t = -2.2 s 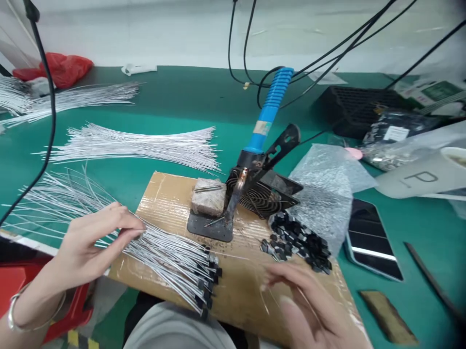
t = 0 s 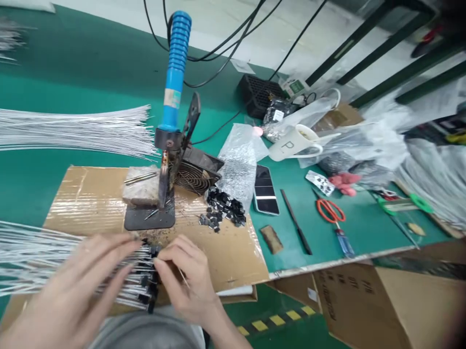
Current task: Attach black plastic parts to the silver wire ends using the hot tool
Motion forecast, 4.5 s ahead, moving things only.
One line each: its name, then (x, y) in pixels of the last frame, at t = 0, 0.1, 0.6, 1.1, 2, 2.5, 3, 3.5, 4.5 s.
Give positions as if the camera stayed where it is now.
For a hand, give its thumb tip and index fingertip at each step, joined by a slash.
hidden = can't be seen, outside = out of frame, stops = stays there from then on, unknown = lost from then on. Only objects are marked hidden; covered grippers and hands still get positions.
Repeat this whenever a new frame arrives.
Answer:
thin silver solder wire: (182, 282) (183, 279) (187, 267) (187, 263) (187, 256) (188, 253) stops
pair of silver-white wires: (76, 247) (85, 246) (61, 251) stops
right hand: (159, 259)/(157, 274) (158, 260)/(156, 274) (165, 251)/(163, 266) (185, 238)/(167, 249) (163, 246)/(159, 252) (164, 247)/(163, 256) (165, 244)/(162, 253) (165, 243)/(162, 251) (170, 238)/(164, 245)

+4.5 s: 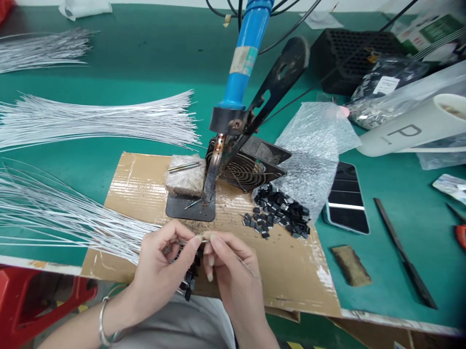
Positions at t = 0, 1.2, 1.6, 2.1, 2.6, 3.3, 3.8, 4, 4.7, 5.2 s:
thin silver solder wire: (237, 256) (240, 256) (239, 257) (235, 261) (272, 265) (270, 256) (243, 253) (242, 253) (244, 257) (245, 261)
pair of silver-white wires: (116, 226) (118, 226) (117, 226) (120, 225) (118, 224) (118, 223) (120, 221) (120, 220) (120, 217) (119, 202)
small black plastic part: hidden hidden hidden hidden (245, 217) (234, 231) (203, 231) (203, 231) (206, 230) (206, 215)
left hand: (197, 235)/(194, 253) (195, 241)/(195, 255) (195, 239)/(195, 253) (195, 237)/(196, 248) (190, 231)/(193, 236) (190, 231)/(193, 239) (197, 234)/(198, 244) (196, 233)/(197, 243) (196, 227)/(198, 235) (193, 216)/(195, 224)
right hand: (214, 236)/(205, 240) (209, 244)/(207, 253) (210, 243)/(205, 249) (210, 241)/(203, 243) (247, 221)/(248, 222) (234, 228)/(233, 231) (207, 227)/(205, 233) (206, 228)/(205, 234) (234, 228)/(213, 219) (224, 228)/(225, 246)

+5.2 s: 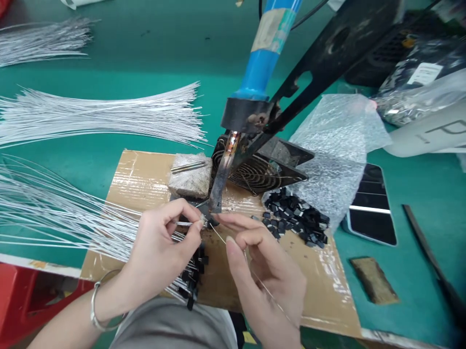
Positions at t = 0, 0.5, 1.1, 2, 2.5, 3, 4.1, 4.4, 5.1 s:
thin silver solder wire: (256, 277) (263, 271) (262, 264) (262, 265) (260, 265) (259, 267) (258, 269) stops
pair of silver-white wires: (116, 206) (117, 199) stops
left hand: (197, 222)/(199, 231) (199, 214)/(201, 221) stops
right hand: (231, 237)/(233, 258) (226, 229)/(230, 247) (228, 223)/(231, 244) (227, 224)/(231, 243) (226, 226)/(230, 244) (225, 226)/(229, 245) stops

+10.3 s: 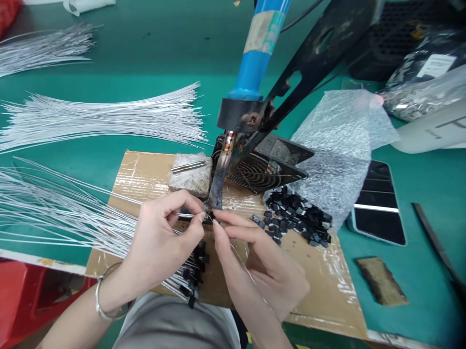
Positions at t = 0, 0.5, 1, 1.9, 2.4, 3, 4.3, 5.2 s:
thin silver solder wire: (248, 272) (248, 272) (247, 273) (248, 272) (248, 273) (248, 272) hidden (331, 253)
pair of silver-white wires: (116, 196) (117, 196) (117, 195) (117, 196) (118, 196) (117, 198) (115, 216) hidden
small black plastic part: (210, 217) (209, 217) (208, 217) (208, 217) (209, 217) (209, 218) (207, 244) hidden
left hand: (198, 214)/(202, 224) (199, 214)/(203, 224) (198, 215)/(202, 224) (199, 213)/(201, 222) (199, 214)/(200, 222) (199, 216)/(200, 223) (188, 238)/(187, 247) (140, 132)/(155, 132)
right hand: (218, 227)/(215, 234) (219, 225)/(215, 233) (216, 227)/(213, 233) (216, 226)/(214, 231) (216, 226)/(214, 231) (216, 227)/(214, 233) (309, 239)/(260, 230) (351, 241)/(302, 239)

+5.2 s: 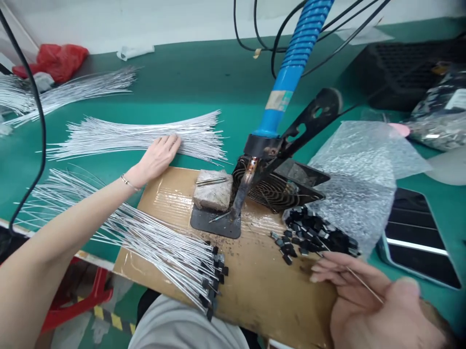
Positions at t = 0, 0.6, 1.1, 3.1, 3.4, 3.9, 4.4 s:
thin silver solder wire: (360, 281) (342, 270) (285, 308) (269, 283) (263, 287) (262, 285) (261, 283)
pair of silver-white wires: hidden (149, 146) (121, 212) (156, 229) (153, 216) (147, 221) (149, 214)
left hand: (170, 149)/(181, 149) (166, 141)/(168, 146) (166, 232)/(172, 240) (185, 251)/(199, 252) (189, 241)/(192, 251) (220, 256)/(214, 271) (224, 253)/(220, 268)
right hand: (382, 269)/(327, 263) (355, 257)/(323, 263) (291, 277)/(269, 286) (242, 262)/(249, 290) (238, 264)/(238, 285) (243, 257)/(228, 270) (230, 255)/(229, 272)

